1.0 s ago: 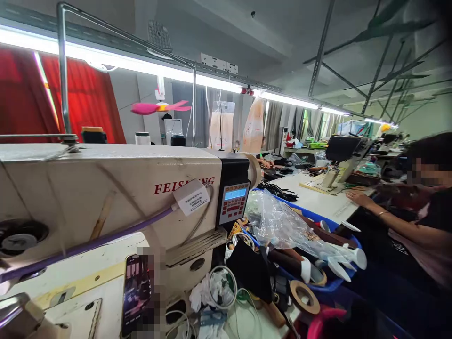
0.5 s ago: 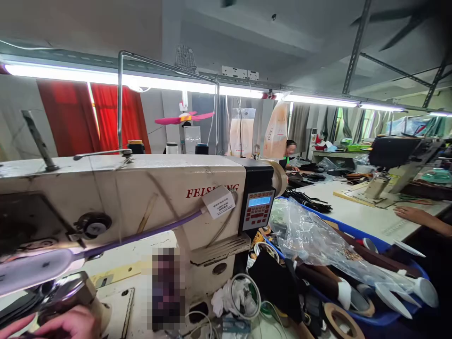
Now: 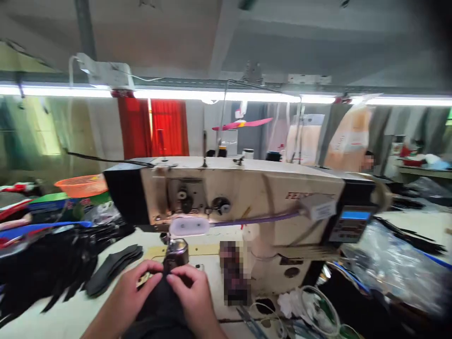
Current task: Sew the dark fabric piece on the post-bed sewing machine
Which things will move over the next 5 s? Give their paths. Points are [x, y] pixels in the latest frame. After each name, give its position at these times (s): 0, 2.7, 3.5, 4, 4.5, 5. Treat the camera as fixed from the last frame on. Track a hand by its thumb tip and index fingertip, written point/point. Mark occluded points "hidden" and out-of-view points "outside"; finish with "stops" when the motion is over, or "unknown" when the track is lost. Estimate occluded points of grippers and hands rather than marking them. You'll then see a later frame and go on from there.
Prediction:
dark fabric piece: [162, 297] [142, 238] [144, 240] [143, 254] [117, 247] [108, 258]
dark fabric piece: hidden [166, 309] [166, 309] [166, 309] [166, 309] [169, 318]
left hand: [159, 273]/[160, 273] [170, 238]/[176, 237] [169, 239]/[174, 236] [156, 250]/[157, 254] [110, 248]/[115, 247] [157, 306]/[160, 293]

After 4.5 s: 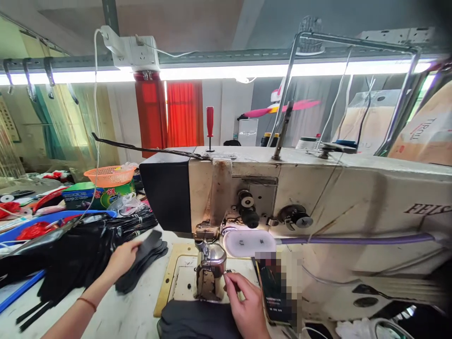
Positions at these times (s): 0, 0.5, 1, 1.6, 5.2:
dark fabric piece: [147, 248] [140, 262] stops
dark fabric piece: [198, 319] [201, 325] [196, 317] [196, 317] [193, 272]
left hand: [138, 246]/[143, 244] [194, 321]/[194, 303] [193, 322]/[194, 299] [206, 319]/[205, 302] [200, 251]/[202, 252]
right hand: [228, 279]/[223, 281] [222, 297]/[215, 293] [208, 317]/[199, 315] [203, 308]/[207, 302] [211, 295]/[207, 297]

